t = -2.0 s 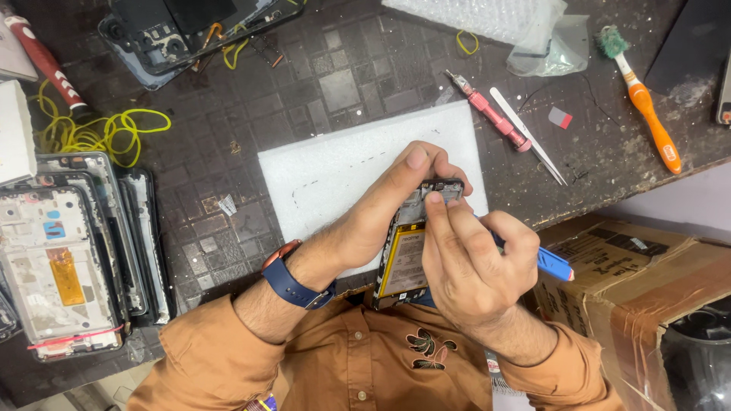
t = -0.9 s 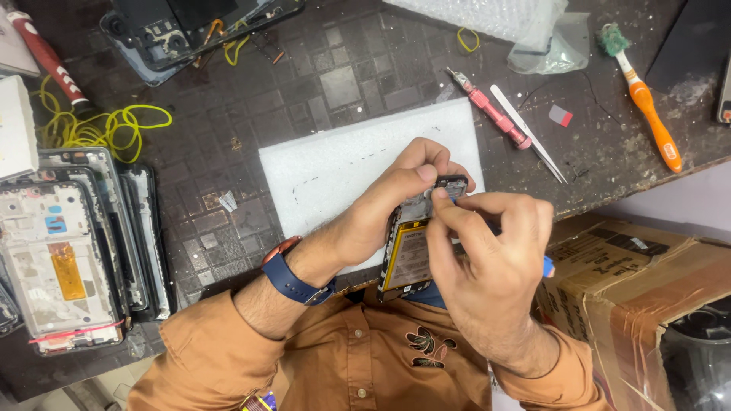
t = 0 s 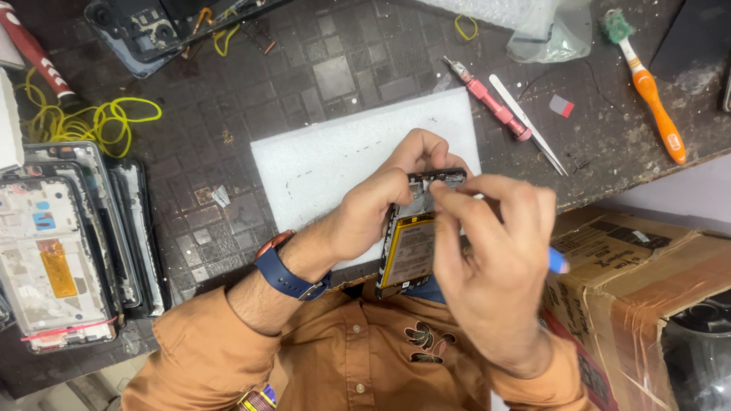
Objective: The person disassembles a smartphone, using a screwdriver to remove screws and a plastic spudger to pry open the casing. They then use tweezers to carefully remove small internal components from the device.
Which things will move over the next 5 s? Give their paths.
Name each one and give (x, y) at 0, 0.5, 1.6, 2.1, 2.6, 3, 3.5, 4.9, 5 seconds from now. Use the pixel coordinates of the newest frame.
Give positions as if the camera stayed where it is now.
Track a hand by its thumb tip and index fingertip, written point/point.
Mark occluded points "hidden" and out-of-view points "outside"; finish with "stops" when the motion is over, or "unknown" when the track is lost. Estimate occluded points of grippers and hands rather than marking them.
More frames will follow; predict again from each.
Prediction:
blue utility knife: (553, 259) (575, 230) (462, 214) (456, 213) (460, 211) (474, 211) (460, 210) (521, 193) (517, 193)
tiny dark phone component: hidden hidden hidden (433, 177) (436, 176) hidden hidden (470, 161) (468, 159)
left hand: (404, 194)/(437, 168) (404, 197)/(438, 167) (410, 200)/(437, 168) (410, 196)/(438, 163) (411, 192)/(437, 163) (410, 192)/(435, 165) (415, 194)/(441, 169) (442, 149)/(462, 161) (446, 155)/(466, 162)
right hand: (439, 205)/(438, 187) (443, 202)/(437, 182) (431, 199)/(446, 188) (434, 191)/(447, 190) (439, 188)/(449, 185) (440, 184)/(460, 171) (439, 179)/(444, 169) (479, 154)/(484, 160) (473, 154)/(479, 158)

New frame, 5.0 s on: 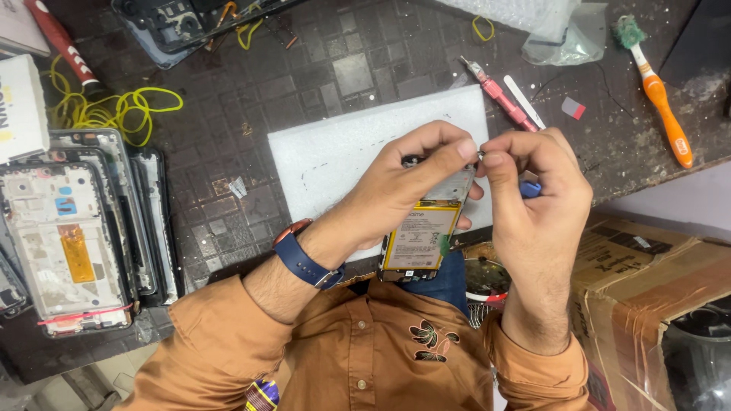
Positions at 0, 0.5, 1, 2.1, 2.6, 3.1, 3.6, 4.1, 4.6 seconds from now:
blue utility knife: (529, 188) (525, 188) (516, 190) (486, 86) (468, 68) (549, 189) (509, 199) (528, 189) (558, 176)
left hand: (461, 149)/(479, 158) (466, 161)/(481, 164) (468, 166)/(475, 167) (434, 119)/(447, 168) (440, 127)/(449, 171) (415, 109)/(451, 161) (427, 122)/(466, 159) (419, 117)/(464, 160) (404, 109)/(464, 160)
right hand: (487, 149)/(492, 154) (485, 147)/(486, 153) (484, 151)/(483, 156) (456, 72)/(465, 63) (446, 51)/(443, 40) (521, 144)/(531, 133) (469, 159)/(476, 148) (516, 142)/(512, 159) (546, 127)/(550, 147)

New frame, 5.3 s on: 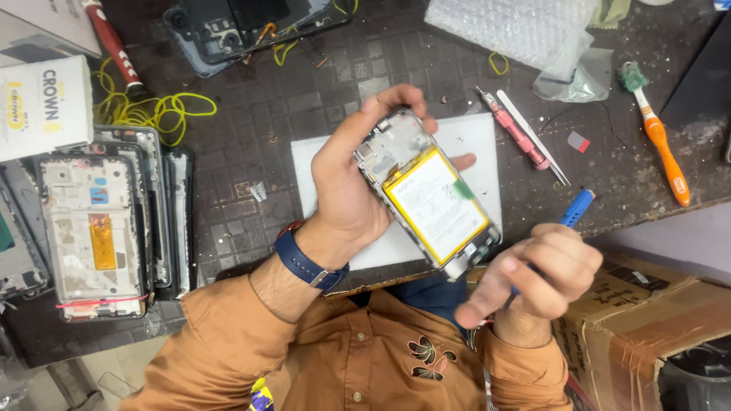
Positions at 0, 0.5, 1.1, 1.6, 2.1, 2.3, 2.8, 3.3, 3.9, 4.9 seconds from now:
opened smartphone with yellow-edged battery: (427, 192) (460, 182) (460, 179) (463, 183) (463, 176) (466, 172) (451, 168) (416, 182) (391, 193) (381, 214)
blue utility knife: (563, 226) (552, 233) (555, 234) (557, 236) (559, 231) (561, 228) (536, 230) (550, 221) (507, 78) (492, 78)
left hand: (369, 99)/(419, 94) (385, 118)/(415, 102) (412, 165)/(420, 97) (422, 174)/(422, 104) (425, 167)/(425, 98) (426, 166)/(425, 99) (410, 148)/(410, 82) (389, 100)/(467, 117) (396, 92)/(455, 160) (410, 112)/(401, 148)
right hand: (463, 304)/(513, 261) (512, 223)/(529, 217) (517, 222)/(531, 216) (516, 224)/(531, 213) (517, 213)/(531, 209) (518, 212)/(535, 207) (488, 216)/(504, 209) (473, 264)/(480, 225) (471, 98)/(469, 74) (454, 92)/(463, 79)

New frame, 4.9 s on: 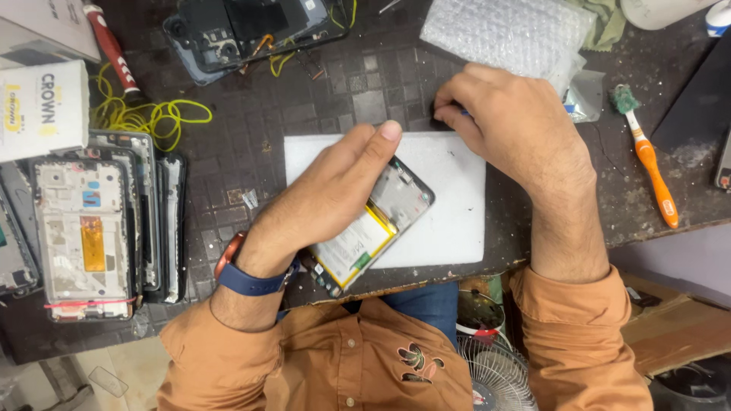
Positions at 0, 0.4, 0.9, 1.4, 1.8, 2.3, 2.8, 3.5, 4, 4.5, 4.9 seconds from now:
opened smartphone with yellow-edged battery: (365, 228) (369, 218) (363, 216) (366, 217) (366, 218) (375, 206) stops
blue utility knife: (478, 106) (473, 108) (477, 122) (484, 126) (490, 130) (493, 132) (496, 133) (479, 129) (479, 134) (475, 138) (472, 141)
white foam sheet: (385, 201) (385, 201) (385, 201) (393, 206) (393, 213) stops
tiny dark phone component: hidden hidden hidden hidden hidden hidden (422, 110) (418, 132) (424, 142) (424, 135) (430, 140)
left hand: (392, 132)/(388, 165) (422, 172)/(387, 135) (387, 250)/(343, 157) (367, 254)/(358, 173) (369, 253)/(355, 167) (388, 226)/(371, 142) (388, 100)/(391, 100) (407, 131)/(407, 125) (413, 142)/(410, 144) (412, 140)/(417, 141) (417, 142)/(422, 150)
right hand: (440, 113)/(450, 100) (443, 100)/(457, 87) (443, 109)/(453, 98) (443, 106)/(460, 100) (447, 107)/(460, 100) (453, 101)/(464, 98) (430, 109)/(443, 101) (414, 130)/(460, 108) (427, 140)/(464, 126) (423, 141)/(448, 122) (428, 142)/(449, 124)

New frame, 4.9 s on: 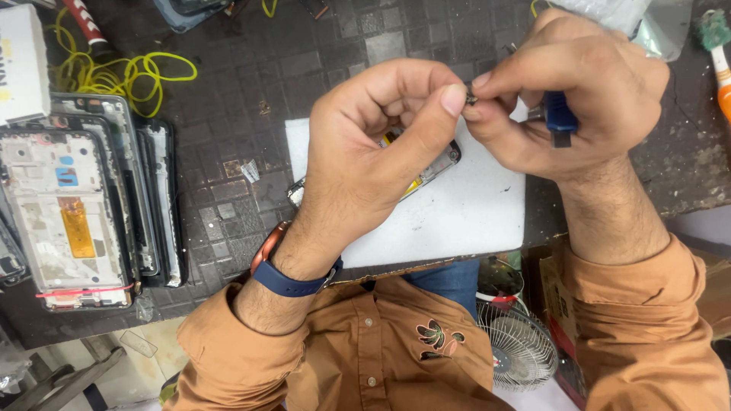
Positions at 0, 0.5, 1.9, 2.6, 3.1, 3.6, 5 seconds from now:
blue utility knife: (560, 116) (565, 135) (555, 63) (477, 33) stops
orange and white toothbrush: (725, 97) (725, 97) (725, 97) (725, 97) outside outside (478, 198)
tiny dark phone component: (469, 97) (473, 99) hidden hidden hidden hidden (479, 128)
left hand: (453, 103)/(457, 111) (458, 104)/(460, 112) (403, 53)/(411, 54) (385, 57)/(403, 40) (401, 63)/(420, 25) (425, 82)/(442, 46) (469, 136)/(452, 46)
right hand: (466, 100)/(497, 74) (463, 108)/(497, 88) (487, 59)/outside outside (711, 161)/outside outside/(704, 226) (482, 223)/(470, 196)

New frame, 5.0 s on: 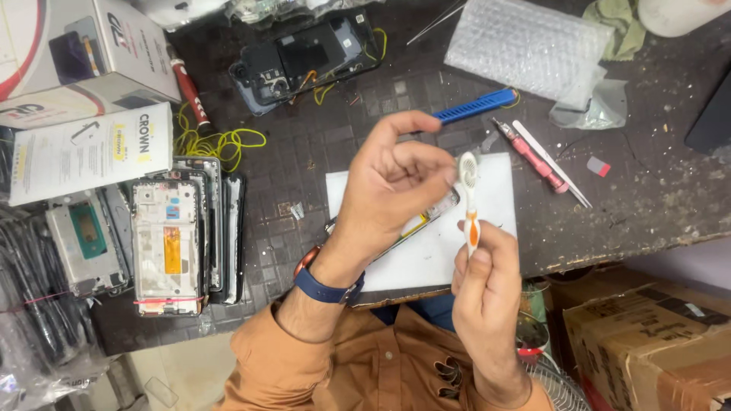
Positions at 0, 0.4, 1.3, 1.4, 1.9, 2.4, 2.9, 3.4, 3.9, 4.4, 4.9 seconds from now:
opened smartphone with yellow-edged battery: (409, 225) (409, 225) (409, 225) (409, 225) (409, 225) (409, 225) (413, 207) (417, 203) stops
orange and white toothbrush: (472, 234) (474, 236) (604, 150) stops
tiny dark phone component: (457, 175) (459, 176) (464, 178) (467, 181) (473, 195) (483, 156) (465, 168) (445, 182) (445, 173) (444, 175) hidden
left hand: (450, 179)/(436, 126) (456, 184)/(444, 127) (451, 181)/(436, 131) (455, 186)/(442, 139) (461, 195)/(455, 161) (456, 180)/(421, 145) (445, 230)/(416, 160) (442, 223)/(419, 158) stops
right hand: (475, 251)/(465, 232) (478, 253)/(470, 233) (610, 189)/(625, 179) (556, 190)/(578, 183) (469, 192)/(487, 189) (490, 152)/(493, 152) (472, 163)/(473, 155) (453, 176)/(450, 172) (450, 175)/(457, 165) (451, 177)/(459, 164) (448, 181)/(456, 169)

